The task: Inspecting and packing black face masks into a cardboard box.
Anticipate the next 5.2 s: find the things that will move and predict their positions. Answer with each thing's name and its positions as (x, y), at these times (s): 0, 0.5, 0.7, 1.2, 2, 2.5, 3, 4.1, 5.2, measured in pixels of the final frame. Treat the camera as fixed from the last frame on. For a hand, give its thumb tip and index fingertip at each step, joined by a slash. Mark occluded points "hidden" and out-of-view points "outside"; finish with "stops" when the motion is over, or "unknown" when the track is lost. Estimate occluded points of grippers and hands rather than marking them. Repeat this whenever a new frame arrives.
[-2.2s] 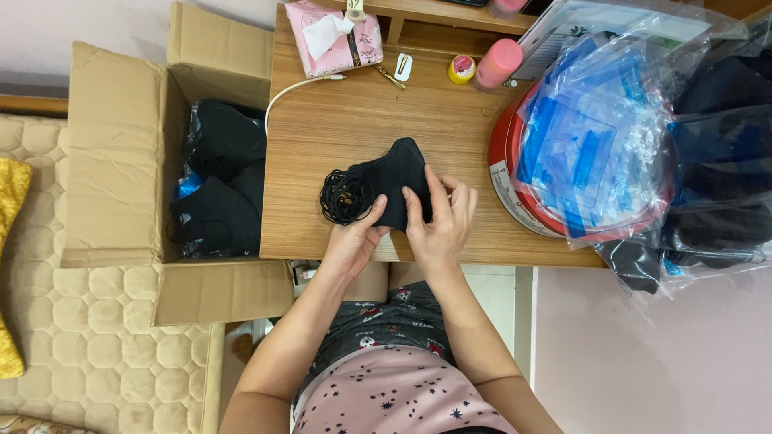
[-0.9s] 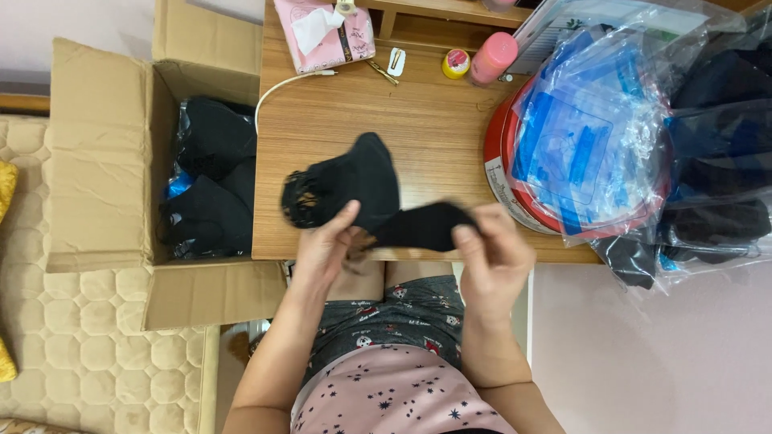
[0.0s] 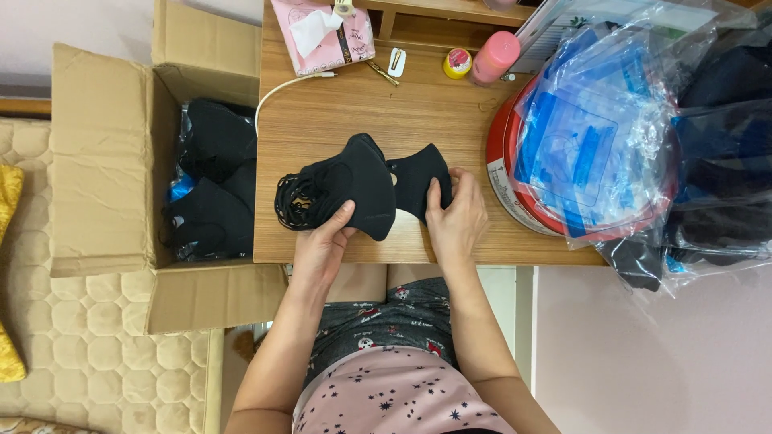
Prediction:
stack of black face masks: (341, 189) (343, 188) (342, 187) (342, 188) (329, 191) (325, 194) (334, 191) (342, 187) (342, 191)
black face mask: hidden hidden hidden (359, 190) (431, 213) (417, 179) (418, 182) (425, 177) (425, 177)
left hand: (352, 202)/(340, 186) (356, 200)/(343, 186) (358, 202)/(343, 186) (357, 204)/(345, 197) (342, 215)/(334, 199) (335, 216)/(330, 202) (343, 210)/(341, 197) (358, 207)/(347, 195) (359, 216)/(348, 204)
right hand: (436, 178)/(452, 173) (396, 196)/(404, 171) (377, 203)/(392, 166) (373, 208)/(370, 204) (458, 221)/(470, 216) (435, 186)/(442, 181) (433, 191)/(453, 172) (374, 206)/(394, 169) (391, 225)/(379, 218)

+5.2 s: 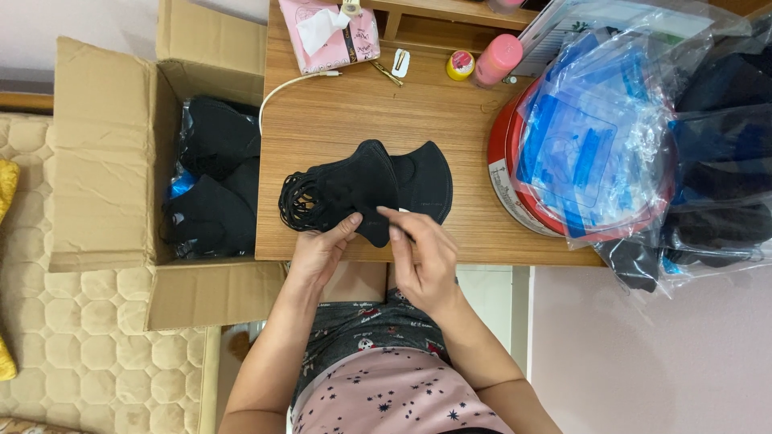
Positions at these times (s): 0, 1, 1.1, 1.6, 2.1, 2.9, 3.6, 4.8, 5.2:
black face mask: (363, 198) (417, 180) (418, 182) (419, 181) (423, 179) (423, 179) (423, 179) hidden hidden
black face mask: hidden hidden hidden hidden hidden (359, 196) (377, 221) (419, 181) (419, 181)
right hand: (394, 226)/(382, 219) (432, 195)/(450, 178) (431, 196)/(449, 176) (431, 194)/(450, 172) (377, 219)/(392, 181) (386, 219)/(386, 217) (407, 231)/(402, 232) (442, 190)/(455, 177) (439, 188)/(450, 178)

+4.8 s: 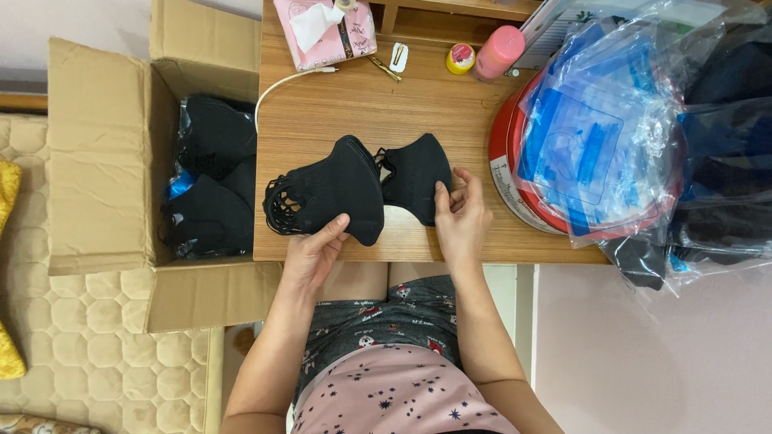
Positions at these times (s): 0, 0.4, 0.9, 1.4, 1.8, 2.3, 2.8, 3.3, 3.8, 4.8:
black face mask: hidden hidden hidden hidden (355, 193) (357, 199) (371, 244) (423, 176) stops
left hand: (346, 215)/(340, 203) (350, 216)/(345, 207) (360, 209)/(354, 209) (363, 209)/(353, 208) (361, 208)/(352, 206) (363, 218)/(352, 206) (350, 231)/(340, 218) (345, 220)/(337, 205) (356, 217)/(347, 205) (362, 219)/(351, 204)
right hand: (442, 186)/(456, 173) (439, 184)/(451, 174) (380, 211)/(394, 175) (375, 210)/(389, 173) (378, 206)/(389, 205) (375, 217)/(376, 217) (411, 246)/(417, 244) (449, 183)/(455, 185) (438, 187)/(450, 180) (386, 212)/(401, 175)

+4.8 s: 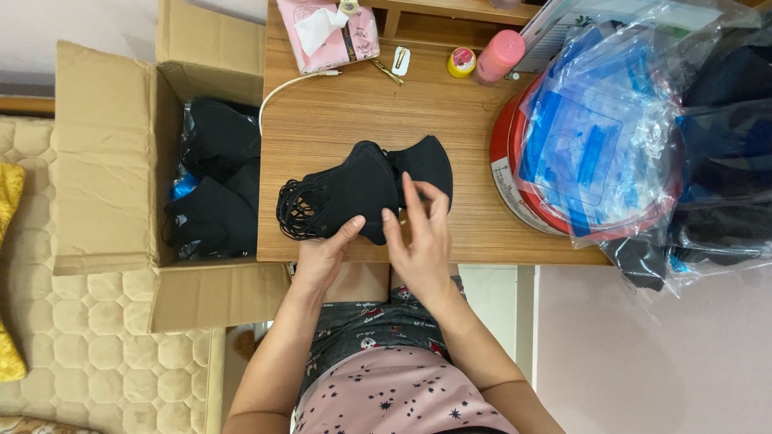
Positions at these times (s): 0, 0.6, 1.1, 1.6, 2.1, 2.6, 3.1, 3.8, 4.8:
stack of black face masks: (344, 194) (340, 194) (340, 194) (333, 197) (325, 195) (333, 195) stops
black face mask: hidden (353, 195) (362, 198) (439, 206) (417, 175) (419, 175) stops
black face mask: hidden hidden hidden hidden hidden hidden hidden (349, 200) (397, 224)
left hand: (363, 219)/(352, 204) (360, 219)/(350, 202) (361, 217)/(352, 201) (355, 224)/(348, 215) (344, 221)/(337, 214) (354, 221)/(343, 203) (360, 215)/(346, 195) (362, 220)/(348, 198) (355, 226)/(343, 203)
right hand: (388, 211)/(402, 174) (373, 219)/(373, 202) (385, 220)/(380, 215) (455, 223)/(458, 213) (434, 189)/(449, 174) (430, 190)/(453, 165) (376, 210)/(387, 175) (373, 216)/(374, 213) (437, 232)/(436, 225)

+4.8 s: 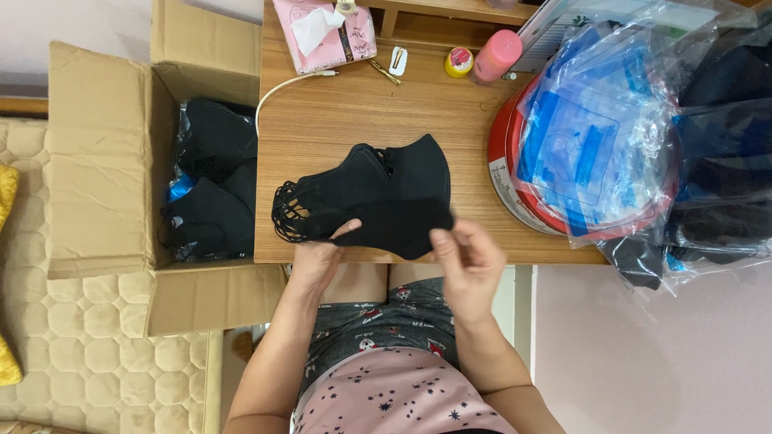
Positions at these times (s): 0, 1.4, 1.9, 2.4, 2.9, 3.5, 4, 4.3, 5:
black face mask: (398, 225) (419, 176) (423, 169) (423, 169) (423, 169) (423, 169) (423, 169) hidden hidden
black face mask: hidden hidden hidden (354, 196) (349, 202) (376, 197) (419, 193) (471, 172) (419, 173)
right hand: (438, 233)/(437, 226) (440, 183)/(453, 165) (394, 211)/(395, 183) (375, 212)/(386, 182) (377, 219)/(375, 215) (407, 215)/(400, 207) (452, 210)/(453, 204) (486, 190)/(487, 189) (440, 183)/(450, 173)

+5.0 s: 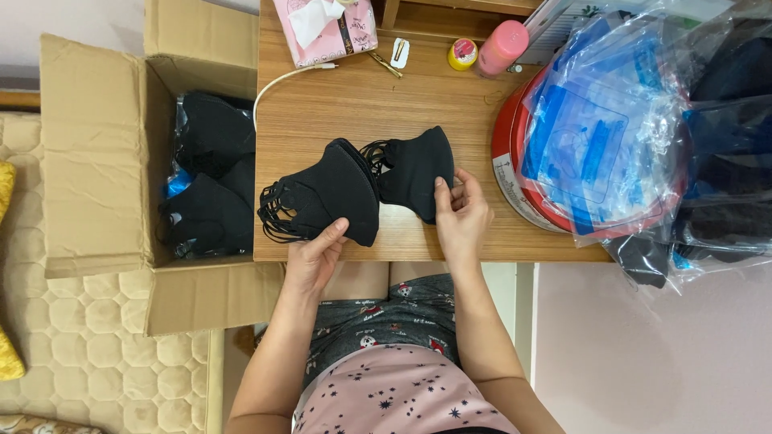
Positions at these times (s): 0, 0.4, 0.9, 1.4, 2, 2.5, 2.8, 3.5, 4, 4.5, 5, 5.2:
black face mask: hidden hidden hidden (359, 195) (360, 195) (349, 203) (361, 201) (372, 210) (397, 232) (439, 174) (419, 173) (418, 174)
left hand: (343, 228)/(338, 214) (346, 228)/(339, 211) (359, 222)/(349, 202) (361, 221)/(349, 198) (361, 222)/(353, 199) (359, 226)/(348, 200) (360, 227)/(346, 199) (358, 226)/(346, 198) (356, 232)/(341, 203) (349, 231)/(333, 204) (350, 228)/(336, 205) (355, 229)/(341, 207)
right hand: (441, 182)/(451, 172) (437, 182)/(453, 167) (412, 201)/(411, 185) (376, 211)/(392, 189) (382, 204)/(388, 184) (380, 211)/(381, 208) (388, 211)/(388, 211) (406, 212)/(399, 205) (438, 231)/(437, 227) (470, 184)/(471, 185) (440, 176)/(445, 177) (438, 177)/(445, 176)

